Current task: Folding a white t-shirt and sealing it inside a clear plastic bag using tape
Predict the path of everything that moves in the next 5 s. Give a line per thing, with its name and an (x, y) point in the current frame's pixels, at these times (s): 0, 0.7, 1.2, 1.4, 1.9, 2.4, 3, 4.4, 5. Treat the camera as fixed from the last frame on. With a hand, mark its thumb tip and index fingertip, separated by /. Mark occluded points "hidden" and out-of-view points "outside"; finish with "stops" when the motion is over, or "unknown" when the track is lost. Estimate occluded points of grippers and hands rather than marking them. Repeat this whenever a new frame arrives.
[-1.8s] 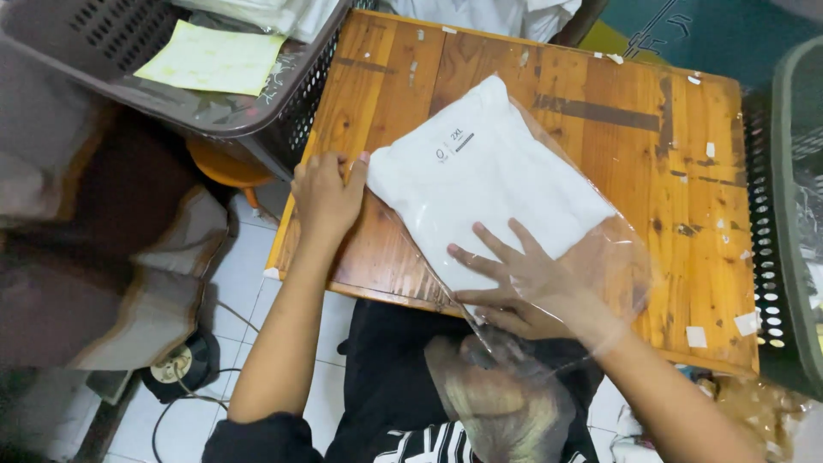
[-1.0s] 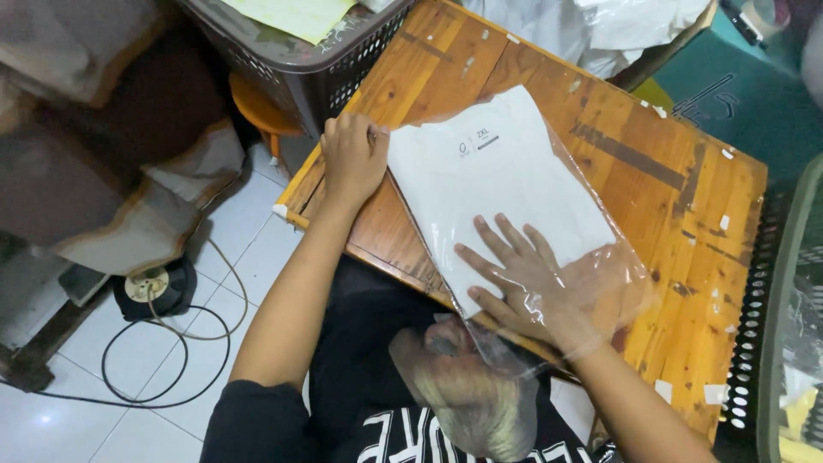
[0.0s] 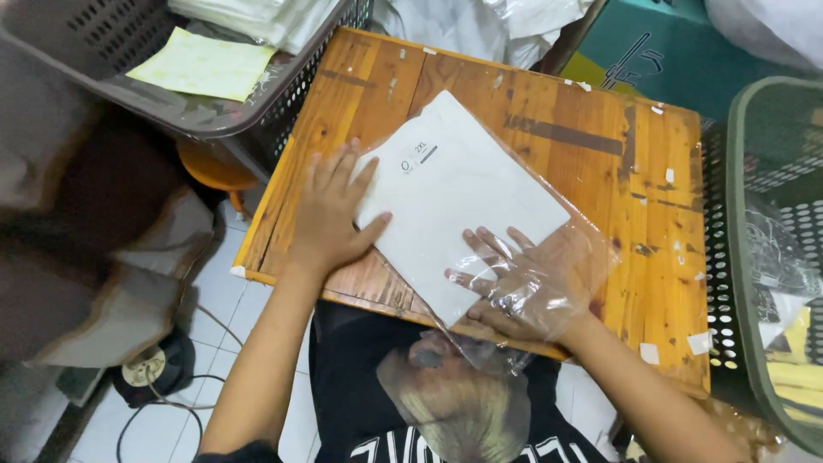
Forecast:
folded white t-shirt in clear plastic bag: (459, 208) (443, 198) (431, 201) (427, 201) (430, 204) (440, 210) stops
left hand: (391, 215)/(378, 159) (492, 343)/(483, 348) (485, 353)/(482, 355) (486, 364)/(468, 370) (447, 302)/(439, 239) (438, 273)/(440, 237) (533, 349)/(520, 374) (551, 362)/(522, 381) (534, 379)/(510, 340)
right hand: (469, 314)/(449, 271) (457, 267)/(450, 216) (422, 291)/(408, 226) (411, 269)/(399, 211) (447, 318)/(440, 263) (474, 287)/(460, 241) (463, 254)/(459, 211) (380, 193)/(382, 150) (466, 229)/(474, 186)

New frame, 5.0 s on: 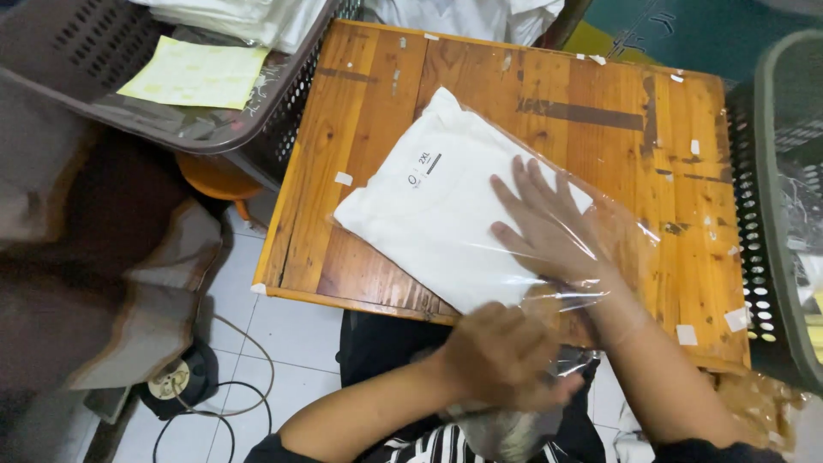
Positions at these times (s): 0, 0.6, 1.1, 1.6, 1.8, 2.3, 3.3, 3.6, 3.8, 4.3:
folded white t-shirt in clear plastic bag: (460, 208) (491, 219) (488, 216) (482, 220) (475, 221) (473, 225) (530, 244) (535, 245) stops
left hand: (584, 380)/(554, 340) (483, 262)/(460, 195) (572, 354)/(549, 360) (581, 361)/(560, 365) (577, 349)/(564, 357) (567, 358)/(556, 362) (432, 260)/(407, 213) (433, 260)/(409, 213) (436, 266)/(423, 208) (509, 348)/(524, 321)
right hand: (490, 224)/(494, 177) (516, 224)/(511, 177) (502, 220)/(508, 160) (466, 201)/(467, 146) (449, 194)/(459, 136) (419, 209)/(425, 143) (565, 265)/(561, 212) (605, 335)/(588, 292) (662, 364)/(650, 325) (710, 255)/(704, 243)

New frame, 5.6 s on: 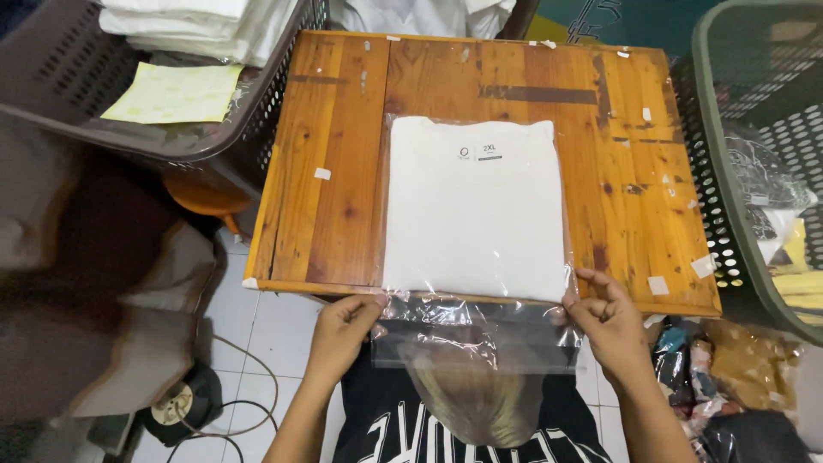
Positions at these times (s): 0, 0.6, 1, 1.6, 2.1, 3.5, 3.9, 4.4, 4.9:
folded white t-shirt in clear plastic bag: (475, 210) (485, 202) (456, 221) (451, 219) (453, 220) (455, 226) (457, 250) (458, 247) (458, 254)
left hand: (381, 304)/(385, 306) (385, 281)/(388, 280) (351, 301)/(352, 297) (362, 313)/(353, 298) (351, 299)/(353, 299) (357, 294)/(374, 287) (352, 311)/(371, 302) (368, 299)/(372, 292) (372, 294)/(379, 296)
right hand: (563, 302)/(577, 269) (566, 301)/(585, 255) (532, 323)/(563, 283) (521, 335)/(543, 296) (542, 302)/(534, 302) (539, 308)/(571, 286) (540, 338)/(553, 310) (540, 314)/(560, 297) (560, 310)/(600, 281)

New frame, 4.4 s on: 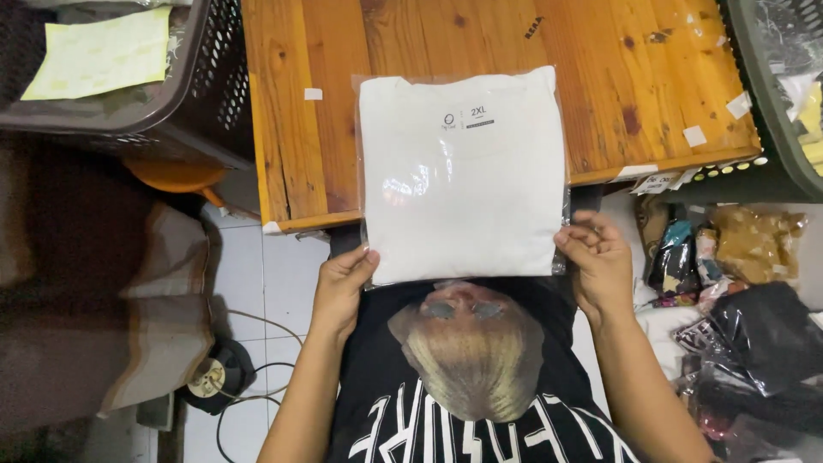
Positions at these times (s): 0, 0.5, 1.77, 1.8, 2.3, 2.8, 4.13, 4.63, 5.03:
folded white t-shirt in clear plastic bag: (462, 179) (464, 185) (425, 47) (426, 46) (431, 64) (428, 65) (374, 17) (361, 43) (361, 43)
left hand: (376, 251)/(378, 243) (379, 245)/(387, 246) (430, 97)/(407, 40) (431, 98)/(406, 41) (443, 8)/outside outside (373, 93)/(338, 42) unknown
right hand: (558, 234)/(578, 212) (582, 226)/(623, 187) (433, 83)/(447, 39) (433, 85)/(446, 41) outside (424, 2)/outside outside outside outside

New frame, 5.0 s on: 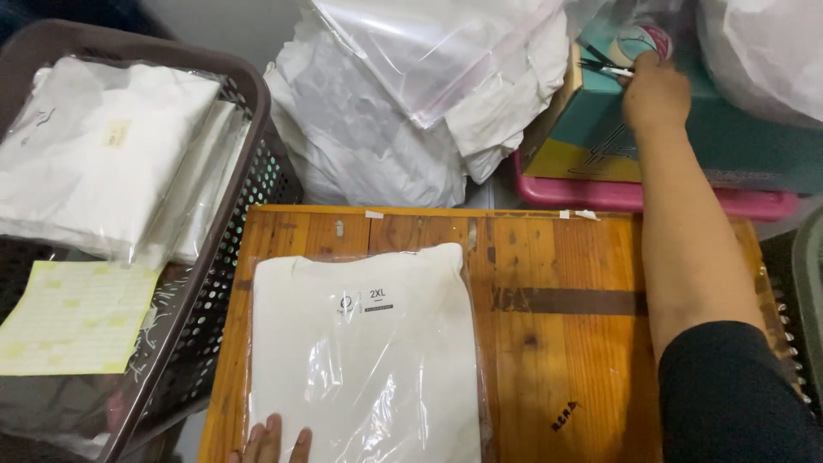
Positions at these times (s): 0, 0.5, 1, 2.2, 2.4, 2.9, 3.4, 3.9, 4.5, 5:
roll of masking tape: (639, 46) (630, 215) outside outside outside outside outside outside outside outside
dark green pencil: (604, 58) (634, 189) (518, 376) (675, 407) (719, 399) (657, 408) outside outside outside outside
black pen: (608, 69) (663, 207) (545, 390) outside outside outside outside outside (486, 453) (439, 388)
right hand: (631, 78)/(644, 77) (663, 234)/(649, 223) (533, 416)/(517, 399) (589, 437)/(615, 425) (607, 403)/(645, 408) (568, 419)/(615, 417) (556, 456)/(623, 453) outside outside outside

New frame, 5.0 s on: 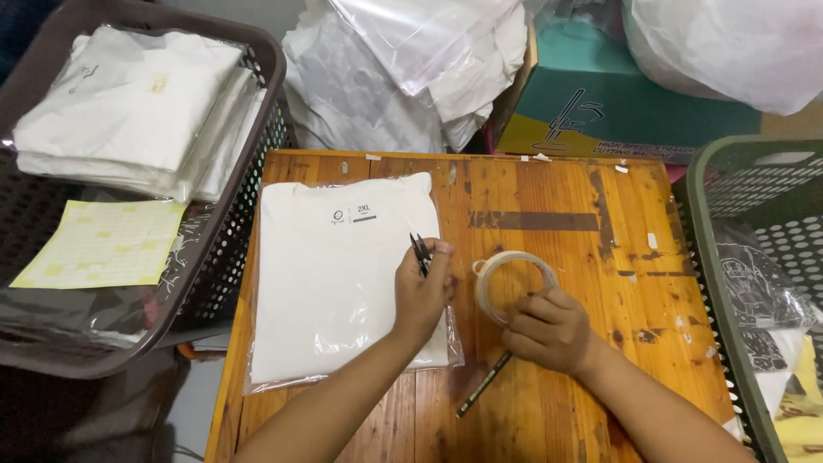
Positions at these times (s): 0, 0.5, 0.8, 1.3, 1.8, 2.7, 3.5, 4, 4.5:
roll of masking tape: (516, 287) (498, 289) (498, 293) (500, 298) (486, 322) (491, 338) (497, 366) (496, 371) (479, 314)
dark green pencil: (486, 382) (469, 377) (497, 352) (544, 309) (554, 296) (509, 243) (483, 266) stops
black pen: (422, 256) (432, 275) (435, 285) (443, 287) (452, 296) (462, 303) (473, 328) (506, 314) (538, 300)
left hand: (448, 251)/(452, 254) (473, 260)/(473, 275) (472, 269)/(479, 274) (479, 268)/(484, 284) (491, 291)/(487, 284) (497, 304)/(496, 302) (507, 327)/(501, 335) (512, 325)/(510, 336) (488, 280)/(493, 283)
right hand: (492, 316)/(513, 336) (478, 334)/(492, 334) (527, 297)/(549, 303) (486, 315)/(533, 325) (502, 305)/(548, 311) (532, 254)/(532, 266) (511, 355)/(489, 310) (484, 334)/(479, 316) (542, 296)/(553, 291)

